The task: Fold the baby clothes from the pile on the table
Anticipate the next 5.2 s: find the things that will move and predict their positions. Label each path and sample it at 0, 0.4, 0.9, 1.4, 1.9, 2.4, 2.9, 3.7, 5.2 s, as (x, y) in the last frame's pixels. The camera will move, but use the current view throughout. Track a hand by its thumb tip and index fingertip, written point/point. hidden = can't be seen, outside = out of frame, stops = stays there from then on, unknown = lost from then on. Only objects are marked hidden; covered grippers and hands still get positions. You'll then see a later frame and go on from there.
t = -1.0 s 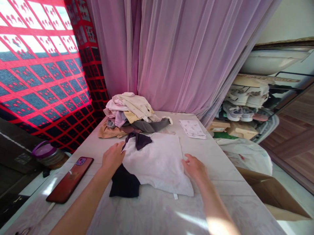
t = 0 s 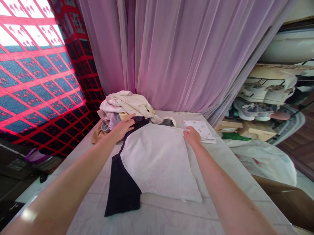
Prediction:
white baby T-shirt with dark sleeves: (153, 159) (149, 159) (150, 158) (148, 161) (150, 162) (153, 159) (150, 156) (155, 164) (154, 166)
left hand: (135, 121)/(135, 115) (117, 156)/(114, 155) (110, 163)/(109, 157) (117, 212)/(121, 203) (109, 200)/(116, 201) (122, 167)/(125, 167) (114, 173)/(111, 169) (118, 177)/(117, 172) (120, 194)/(122, 190)
right hand: (185, 132)/(185, 128) (184, 170)/(180, 167) (187, 192)/(182, 188) (190, 194)/(185, 188) (193, 194)/(188, 193) (190, 170)/(188, 172) (189, 170)/(191, 170) (198, 181)/(197, 177) (178, 190)/(174, 189)

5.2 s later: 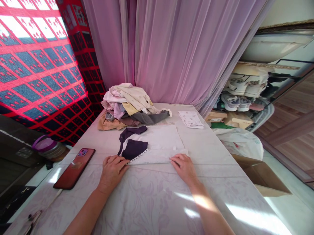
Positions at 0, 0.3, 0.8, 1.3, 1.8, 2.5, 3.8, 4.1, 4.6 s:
left hand: (128, 164)/(129, 162) (127, 165)/(130, 164) (118, 161)/(118, 160) (118, 159)/(118, 161) (118, 159)/(118, 160) (117, 158)/(117, 154) (158, 174)/(157, 158) (156, 175)/(156, 159) (149, 173)/(147, 157)
right hand: (172, 160)/(169, 160) (173, 163)/(171, 164) (170, 158)/(167, 159) (149, 143)/(147, 143) (136, 139)/(136, 137) (151, 138)/(150, 137) (160, 168)/(158, 157) (173, 168)/(171, 156) (179, 166)/(177, 156)

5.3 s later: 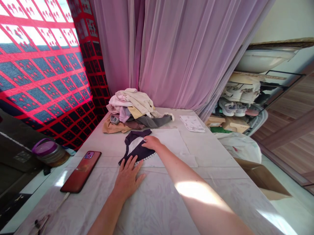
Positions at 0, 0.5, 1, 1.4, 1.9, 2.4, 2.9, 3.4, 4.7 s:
left hand: (144, 174)/(143, 160) (144, 173)/(143, 161) (129, 164)/(128, 168) (137, 171)/(139, 162) (135, 170)/(138, 162) (136, 171)/(138, 162) (119, 162)/(121, 162) (121, 164)/(123, 165) (120, 161)/(123, 159)
right hand: (143, 145)/(142, 141) (150, 149)/(145, 150) (158, 161)/(152, 162) (155, 160)/(148, 157) (146, 159)/(146, 149) (151, 160)/(150, 150) (161, 165)/(158, 156) (153, 167)/(149, 161) (158, 164)/(154, 158)

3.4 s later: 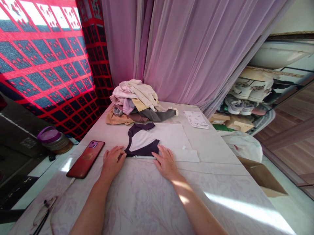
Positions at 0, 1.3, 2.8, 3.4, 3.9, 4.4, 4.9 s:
left hand: (124, 154)/(125, 156) (123, 152)/(126, 150) (144, 146)/(142, 146) (151, 143)/(151, 140) (174, 170)/(174, 155) (171, 168)/(172, 157) (135, 162)/(133, 150)
right hand: (155, 159)/(152, 153) (160, 157)/(156, 151) (193, 149)/(190, 147) (196, 149)/(193, 145) (181, 162)/(179, 151) (184, 160)/(183, 150) (186, 159)/(184, 151)

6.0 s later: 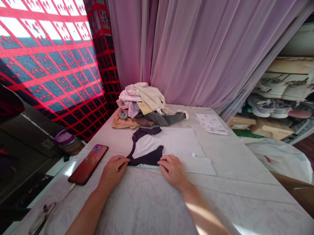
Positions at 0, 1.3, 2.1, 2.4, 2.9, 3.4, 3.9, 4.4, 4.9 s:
left hand: (126, 162)/(130, 161) (150, 130)/(152, 128) (146, 147)/(148, 146) (146, 147)/(148, 146) (138, 132)/(136, 131) (139, 131)/(138, 129) (139, 133)/(138, 129) (154, 143)/(155, 137) (153, 138)/(153, 137)
right hand: (161, 164)/(157, 165) (189, 130)/(187, 127) (201, 149)/(193, 147) (201, 149)/(193, 148) (203, 140)/(198, 139) (197, 138)/(194, 135) (195, 138)/(194, 136) (167, 143)/(164, 137) (184, 145)/(184, 138)

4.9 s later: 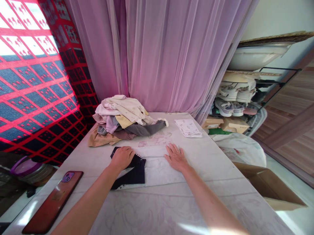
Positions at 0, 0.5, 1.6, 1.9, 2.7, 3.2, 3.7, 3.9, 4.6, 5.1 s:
left hand: (134, 153)/(135, 151) (131, 161)/(132, 153) (118, 157)/(120, 152) (119, 156)/(120, 149) (121, 154)/(123, 147) (130, 161)/(133, 154) (129, 159)/(132, 153) (128, 159)/(131, 152) (139, 165)/(141, 155) (139, 166)/(140, 155)
right hand: (165, 154)/(166, 147) (165, 155)/(166, 147) (132, 152)/(131, 153) (138, 147)/(138, 146) (138, 150)/(140, 153) (133, 158)/(134, 150) (136, 166)/(134, 157) (137, 172)/(134, 161) (158, 164)/(157, 155) (186, 157)/(182, 154)

